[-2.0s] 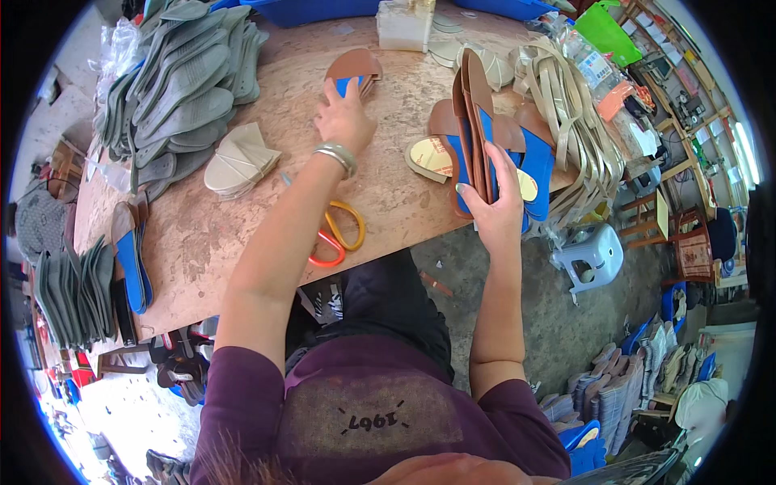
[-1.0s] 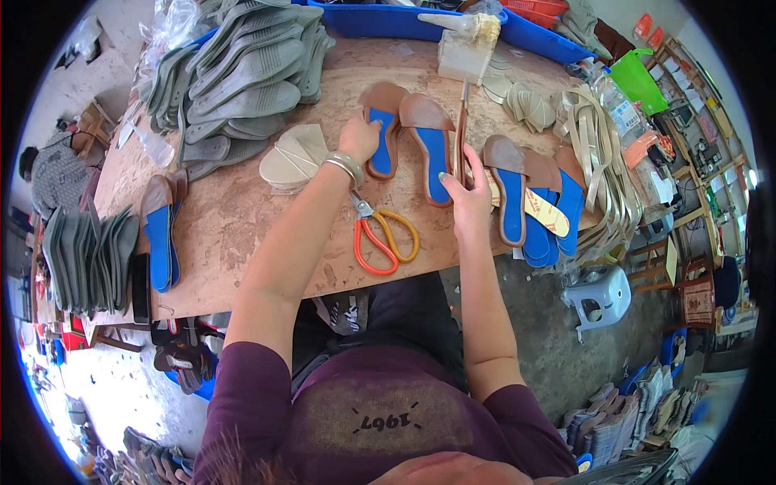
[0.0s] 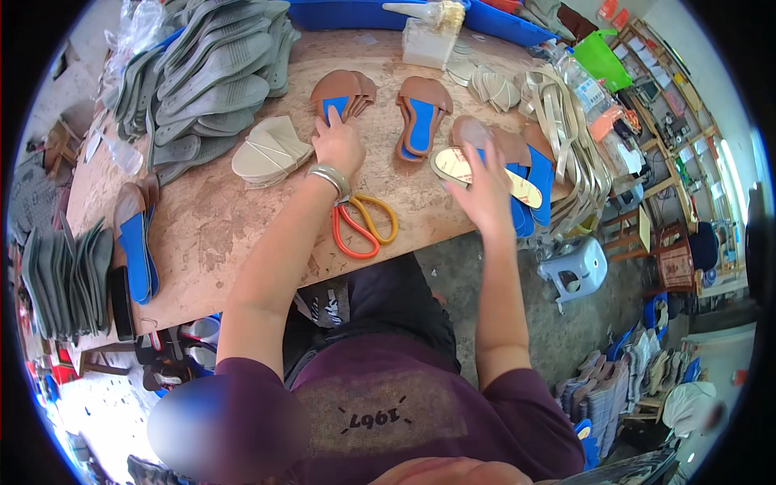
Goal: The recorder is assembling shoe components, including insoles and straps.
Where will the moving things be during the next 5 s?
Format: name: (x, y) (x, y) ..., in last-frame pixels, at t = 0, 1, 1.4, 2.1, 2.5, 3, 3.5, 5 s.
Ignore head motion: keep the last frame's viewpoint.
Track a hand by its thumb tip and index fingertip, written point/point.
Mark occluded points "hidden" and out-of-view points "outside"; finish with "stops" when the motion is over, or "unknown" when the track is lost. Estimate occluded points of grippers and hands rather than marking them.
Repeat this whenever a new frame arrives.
blue insole with yellow backing: (485, 176) (481, 166) (471, 165) (490, 162) (467, 159) (465, 178) stops
long beige and brown strap: hidden hidden hidden hidden hidden (568, 151) (566, 88) (317, 276)
bundle of beige straps: (567, 143) (567, 143) (567, 143) (567, 143) (567, 143) (567, 143) (581, 137) (573, 120)
left hand: (355, 143)/(349, 125) (541, 457)/(556, 446) (468, 366)/(497, 382) (341, 328)/(353, 318) (344, 325)/(352, 312) (311, 271)/(315, 261) (343, 274)/(370, 246) (44, 330)/(50, 306)
right hand: (449, 181)/(466, 144) (507, 181)/(502, 158) (508, 190)/(504, 158) (518, 187)/(514, 169) (466, 179)/(471, 155) (565, 155)/(573, 156) (564, 57)/(553, 32) (582, 88)/(580, 78)

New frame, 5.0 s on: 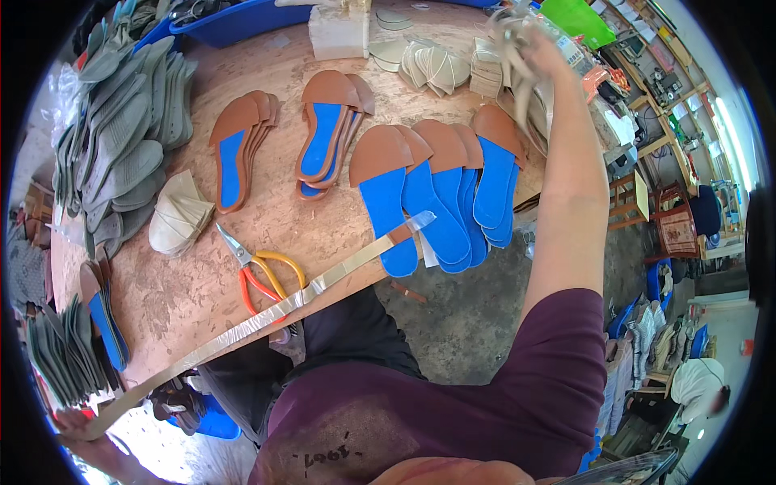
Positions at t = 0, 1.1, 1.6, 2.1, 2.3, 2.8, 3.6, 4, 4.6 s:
long beige and brown strap: (261, 321) (265, 410) (268, 399) (248, 366) (245, 365) (262, 370) (226, 381) (242, 399) (268, 377)
bundle of beige straps: (529, 85) (484, 178) stops
right hand: (536, 43)/(532, 30) (384, 408)/(377, 394) (270, 407)/(249, 392) (194, 385)/(189, 383) (209, 399)/(205, 399) (186, 381)/(178, 367) (175, 408)/(170, 417) (199, 438)/(194, 441) (425, 301)/(411, 294)

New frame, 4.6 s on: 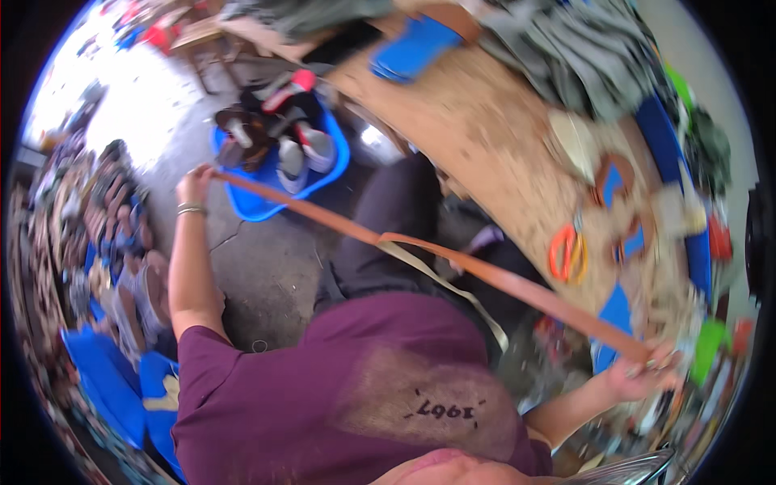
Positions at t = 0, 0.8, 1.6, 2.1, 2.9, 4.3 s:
long beige and brown strap: (485, 272) (484, 320) (545, 402) outside (579, 337) (487, 224)
long beige and brown strap: (303, 209) (383, 259) (386, 275) (392, 312) stops
left hand: (201, 172)/(200, 168) (291, 150)/(292, 140) (447, 274)/(443, 269) (465, 288)/(463, 287) (545, 130)/(570, 121) (506, 183)/(524, 175)
right hand: (665, 353)/(662, 349) (512, 321)/(515, 305) unknown

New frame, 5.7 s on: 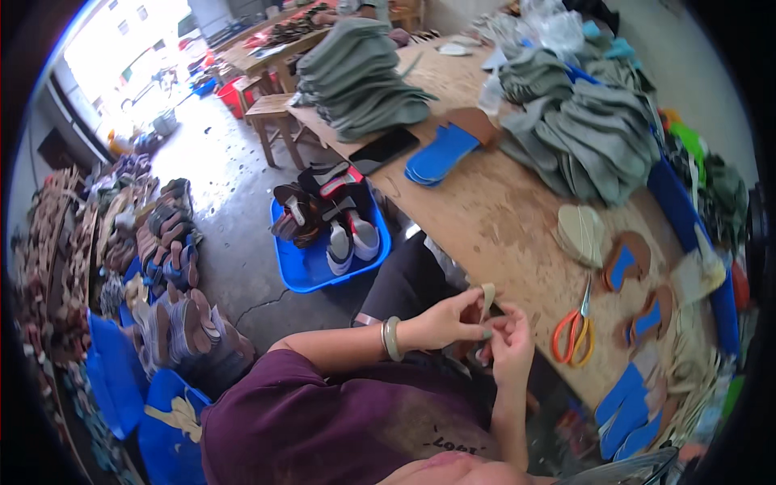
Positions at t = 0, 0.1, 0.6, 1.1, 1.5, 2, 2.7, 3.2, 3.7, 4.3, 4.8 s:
long beige and brown strap: (486, 309) (481, 302) (492, 326) (492, 323) (470, 282) (444, 272) (442, 306) (472, 300) (459, 296) (443, 304) (437, 303)
clear plastic backing strip: hidden hidden (486, 354) (488, 358) (575, 362) (573, 397) hidden hidden hidden hidden hidden
left hand: (488, 331)/(497, 287) (486, 341)/(499, 299) (471, 336)/(497, 307) (471, 338)/(481, 328) (390, 201)/(412, 211) (336, 166)/(350, 162) (438, 228)/(461, 240) (473, 274)/(493, 292) (455, 247)/(476, 261) (439, 257)/(455, 269) (425, 249)/(440, 257)
right hand: (491, 326)/(501, 304) (486, 332)/(496, 308) (504, 341)/(505, 322) (501, 353)/(511, 330) (628, 396)/(639, 378) (619, 481)/(625, 480) (534, 396)/(545, 369) (463, 322)/(459, 330) (455, 327)/(445, 329) (443, 326)/(436, 336) (443, 331)/(444, 329)

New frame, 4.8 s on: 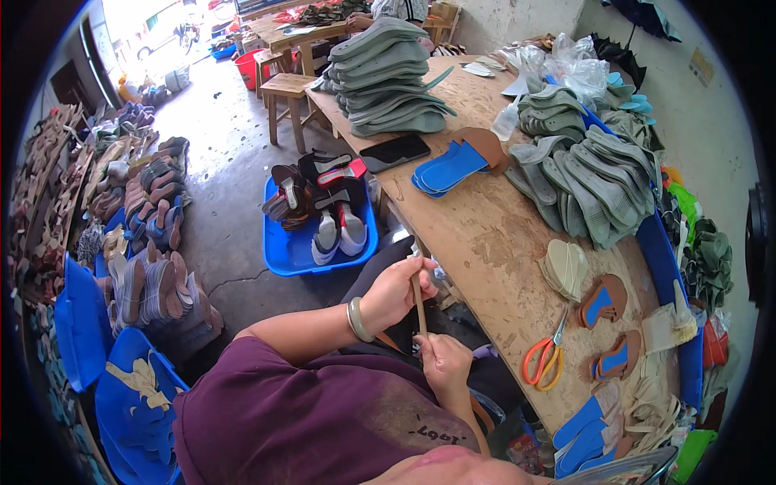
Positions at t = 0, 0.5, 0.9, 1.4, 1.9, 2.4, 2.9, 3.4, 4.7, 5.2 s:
long beige and brown strap: (421, 309) (413, 333) (431, 335) (437, 360) (437, 361) (439, 341) (437, 346) (466, 346) (440, 358) (412, 300)
left hand: (417, 256)/(431, 266) (276, 142)/(274, 125) (434, 335)/(435, 319) (437, 357)/(420, 354) (436, 357)/(421, 356) (439, 322)/(429, 333) (420, 338)/(437, 320) (447, 320)/(445, 319) (423, 340)/(421, 337) (361, 235)/(362, 234)
right hand: (422, 336)/(422, 336) (414, 336)/(415, 342) (417, 336)/(429, 342) (420, 369)/(425, 373) (429, 370)/(434, 370) (443, 359)/(438, 359) (455, 353)/(454, 348) (477, 387)/(482, 372) (503, 439)/(502, 437) (498, 453)/(506, 446)

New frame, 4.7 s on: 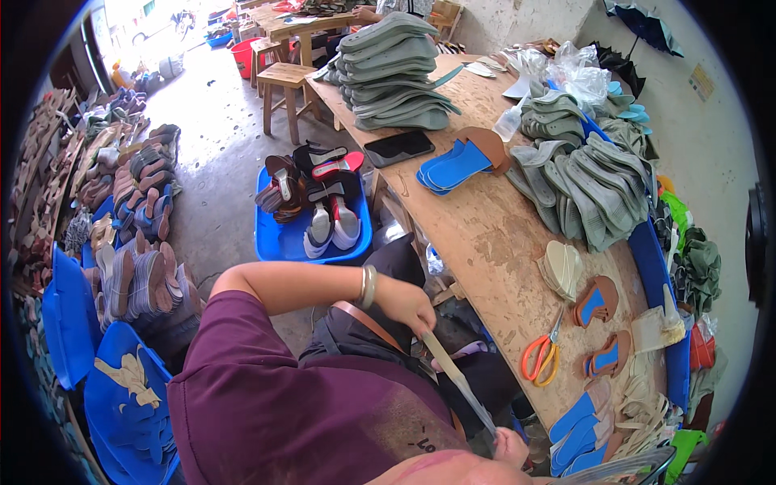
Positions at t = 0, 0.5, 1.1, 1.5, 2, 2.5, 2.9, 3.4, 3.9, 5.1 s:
long beige and brown strap: (440, 354) (408, 296) (390, 258) (425, 312) (388, 217) (366, 204) (420, 304) (482, 323) (463, 323) (460, 318)
left hand: (426, 337)/(423, 334) (358, 230)/(359, 229) (366, 239)/(362, 238) (417, 304)/(425, 302) (260, 86)/(261, 99) outside (423, 183)/(440, 181) (477, 316)/(470, 313) (313, 209)/(317, 221) (451, 295)/(447, 294)
right hand: (501, 434)/(500, 431) (493, 447)/(501, 440) (486, 444)/(488, 445) (420, 315)/(431, 278) (502, 365)/(498, 348) (521, 420)/(519, 406) (511, 434)/(514, 425) (478, 329)/(496, 299) (611, 477)/(620, 466) (461, 322)/(450, 318)

